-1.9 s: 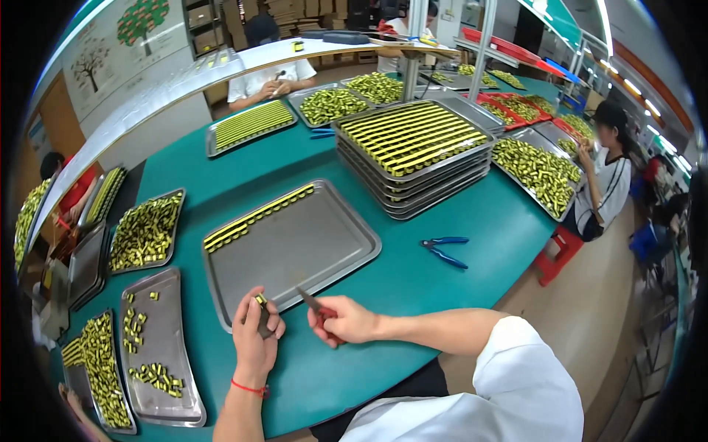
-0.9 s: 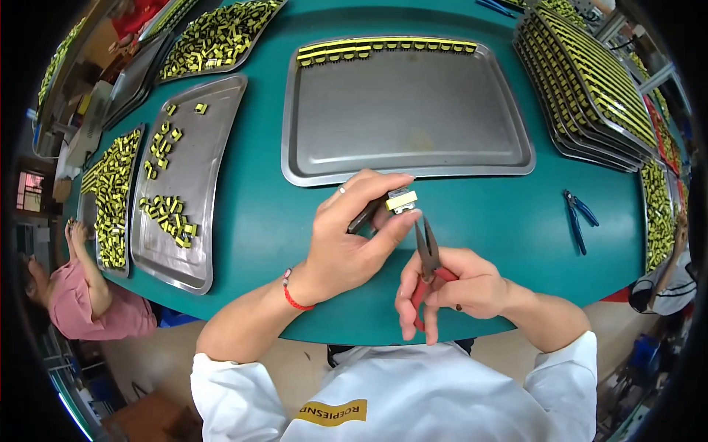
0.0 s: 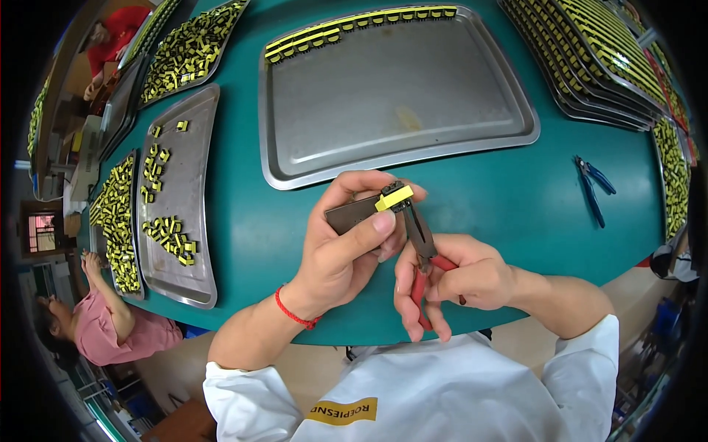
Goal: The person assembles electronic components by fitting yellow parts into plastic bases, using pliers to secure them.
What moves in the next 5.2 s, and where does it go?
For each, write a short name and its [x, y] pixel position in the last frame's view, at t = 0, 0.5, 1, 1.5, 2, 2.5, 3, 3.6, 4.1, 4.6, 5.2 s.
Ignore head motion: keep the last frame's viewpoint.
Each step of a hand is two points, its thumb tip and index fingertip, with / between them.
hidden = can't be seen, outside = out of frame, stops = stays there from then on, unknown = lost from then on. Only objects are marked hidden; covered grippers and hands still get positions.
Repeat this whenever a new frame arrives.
red-handled needle-nose pliers: [424, 250] [419, 250] [415, 248] [438, 222] [453, 231] [464, 212] [450, 202] [458, 201] [446, 232] [437, 221] [436, 214]
dark square plate: [352, 215] [356, 227] [358, 225] [370, 228] [374, 231] [349, 230] [356, 230] [346, 214] [373, 232] [373, 219] [384, 221]
small yellow and black transformer: [394, 198] [388, 203] [385, 201] [400, 212] [413, 216] [416, 221] [421, 227] [417, 225] [400, 233] [403, 231] [397, 217]
left hand: [384, 216]/[391, 174] [387, 213]/[392, 178] [382, 208]/[393, 181] [414, 218]/[407, 202] [377, 195]/[402, 192] [397, 224]/[395, 201] [403, 227]/[400, 212] [319, 177]/[375, 168] [329, 201]/[423, 173] [371, 191]/[431, 175] [354, 167]/[420, 171]
right hand: [446, 299]/[402, 286] [426, 285]/[402, 281] [430, 287]/[400, 282] [404, 233]/[415, 197] [408, 235]/[419, 195] [424, 239]/[421, 204] [441, 219]/[417, 227] [434, 230]/[408, 221] [402, 252]/[406, 217] [400, 247]/[399, 214] [410, 231]/[404, 208]

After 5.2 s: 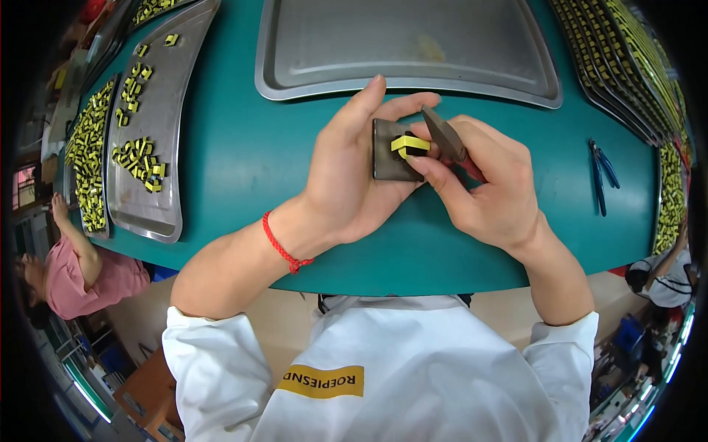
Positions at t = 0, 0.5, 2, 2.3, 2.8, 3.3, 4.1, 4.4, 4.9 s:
red-handled needle-nose pliers: [456, 150] [499, 135] [464, 159] [485, 175] [479, 183] [479, 170] [479, 229] [508, 173] outside
dark square plate: [393, 150] [391, 149] [421, 165] [417, 171] [415, 180] [402, 172] [384, 153] [384, 148] [420, 148]
small yellow and black transformer: [409, 147] hidden hidden hidden hidden hidden [452, 172] [467, 146] outside
left hand: [370, 81]/[440, 104] [422, 111]/[438, 99] [447, 188]/[456, 72] [457, 215]/[447, 69] [437, 208]/[456, 103] [431, 154]/[460, 117] [438, 141]/[449, 145] [432, 133]/[444, 137] [446, 147]/[451, 138]
right hand: [422, 166]/[422, 136] [456, 146]/[454, 97] [421, 183]/[421, 148] [426, 197]/[433, 167] [417, 210]/[432, 169] [411, 194]/[434, 159] [426, 190]/[471, 181] [444, 171]/[486, 149] outside

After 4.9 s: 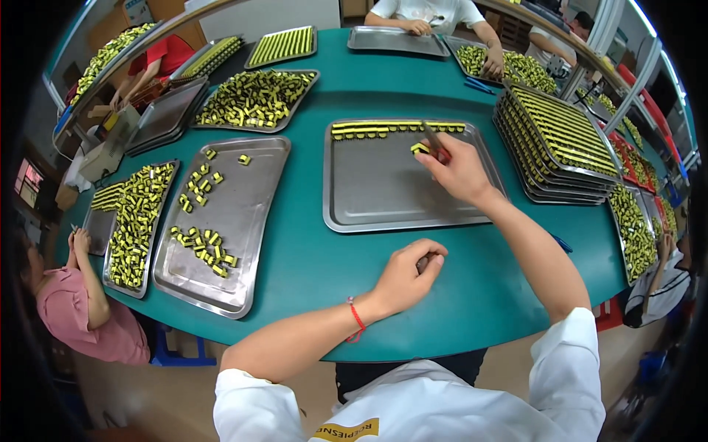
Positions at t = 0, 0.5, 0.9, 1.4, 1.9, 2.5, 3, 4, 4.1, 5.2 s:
red-handled needle-nose pliers: [436, 146] [400, 126] [398, 125] [467, 220] [441, 222] [450, 233] [449, 230] [440, 276] [438, 276] [434, 276]
dark square plate: [424, 263] [431, 263] [434, 257] [366, 205] [304, 196] [241, 187] [396, 239] [403, 257] stops
small yellow and black transformer: [420, 149] [398, 134] stops
small yellow and black transformer: hidden hidden hidden hidden hidden [255, 179] [422, 230] [418, 238] stops
left hand: [439, 259]/[441, 255] [443, 259]/[446, 254] [445, 257]/[447, 252] [384, 192]/[389, 194] [214, 225]/[202, 227] [260, 187]/[254, 176] [423, 246]/[424, 219] [404, 233]/[431, 231] [406, 235]/[433, 236] [415, 250]/[426, 230]
right hand: [422, 159]/[430, 155] [398, 139]/[407, 131] [398, 140]/[403, 127] [456, 214]/[452, 218] [430, 225]/[428, 232] [443, 244]/[436, 239] [447, 249]/[434, 232] [457, 309]/[430, 294] [455, 310]/[427, 295] [448, 305]/[428, 295]

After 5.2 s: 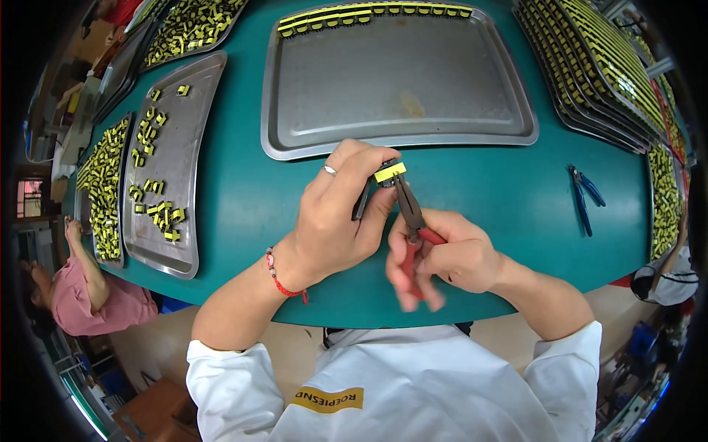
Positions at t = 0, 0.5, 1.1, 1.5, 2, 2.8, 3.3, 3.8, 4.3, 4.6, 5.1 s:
red-handled needle-nose pliers: [414, 223] [418, 224] [420, 226] [412, 221] [452, 201] [438, 209] [431, 205] [429, 191] [459, 177] [486, 163] [474, 182]
dark square plate: [363, 200] [355, 195] [357, 206] [359, 194] [375, 206] [375, 203] [378, 209] [379, 199] [376, 199] [363, 197] [364, 226]
small yellow and black transformer: [389, 172] [384, 168] [392, 180] [389, 171] [405, 186] [394, 205] [393, 205] [392, 195] [384, 192] [378, 212] [378, 217]
left hand: [383, 184]/[397, 156] [385, 178]/[388, 153] [381, 190]/[399, 162] [387, 188]/[394, 160] [420, 195]/[418, 182] [350, 165]/[423, 150] [366, 161]/[432, 161] [358, 135]/[422, 159] [379, 152]/[412, 146] [403, 199]/[400, 142] [396, 202]/[408, 155]
right hand: [431, 268]/[401, 253] [437, 271]/[402, 257] [440, 270]/[408, 263] [437, 270]/[406, 259] [405, 202]/[428, 171] [397, 224]/[403, 186] [394, 224]/[401, 193] [410, 211]/[404, 183] [424, 194]/[418, 159] [454, 170]/[447, 145] [435, 205]/[438, 183]

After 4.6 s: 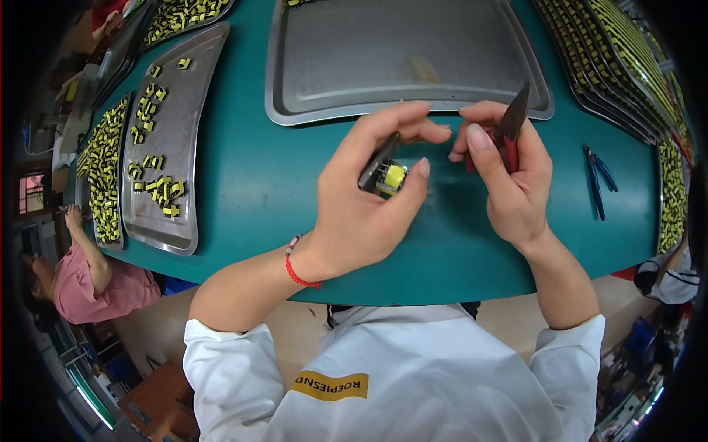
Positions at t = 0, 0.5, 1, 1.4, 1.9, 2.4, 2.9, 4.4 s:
red-handled needle-nose pliers: [508, 133] [495, 152] [465, 173] [455, 164] [455, 170] [486, 194] [538, 84] outside
dark square plate: [377, 162] [379, 193] [397, 182] [412, 174] [391, 176] [376, 164] [404, 162] [418, 156]
small yellow and black transformer: [393, 179] [391, 182] [416, 177] [411, 176] [404, 175] [439, 166] [493, 52] hidden
left hand: [420, 167]/[418, 105] [413, 168]/[429, 116] [426, 187]/[445, 116] [434, 187]/[436, 103] [434, 166]/[442, 128] [410, 136]/[433, 139] [431, 147]/[443, 151] [447, 153]/[452, 154]
right hand: [475, 138]/[466, 112] [453, 175]/[456, 152] [422, 199]/[421, 165] [423, 190]/[413, 156] [415, 195]/[416, 165] [430, 190]/[460, 160] [482, 72]/[495, 51] outside

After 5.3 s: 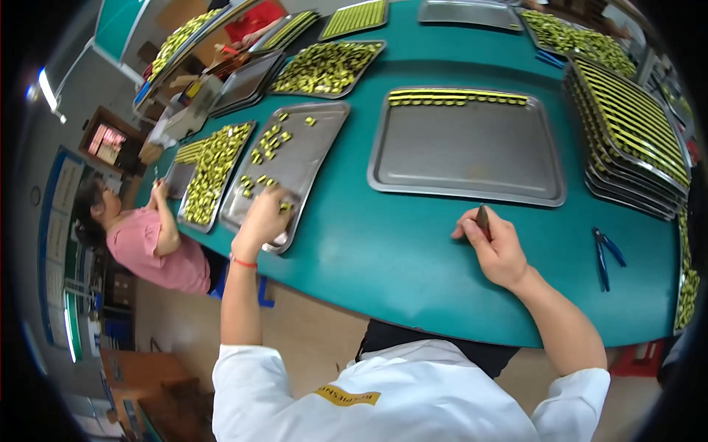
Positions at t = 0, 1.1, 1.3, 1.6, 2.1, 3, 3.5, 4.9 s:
red-handled needle-nose pliers: [482, 221] [470, 254] [472, 264] [479, 260] [469, 256] [457, 259] [454, 260] [493, 252]
dark square plate: hidden [406, 195] [404, 205] [413, 211] [415, 217] [422, 234] [417, 225] [427, 219]
small yellow and black transformer: hidden [421, 190] [419, 199] [431, 203] [437, 208] [446, 226] [442, 219] [456, 233]
left hand: [287, 208]/[287, 195] [430, 191]/[437, 184] [429, 202]/[437, 190] [440, 212]/[435, 195] [445, 221]/[445, 196] [446, 234]/[452, 210] [446, 228]/[444, 206] [408, 181]/[454, 191]
right hand: [468, 224]/[463, 226] [453, 252]/[453, 253] [451, 254]/[448, 257] [456, 253]/[453, 254] [472, 277]/[456, 258] [464, 292]/[446, 280] [465, 296]/[436, 280] [457, 248]/[463, 221]

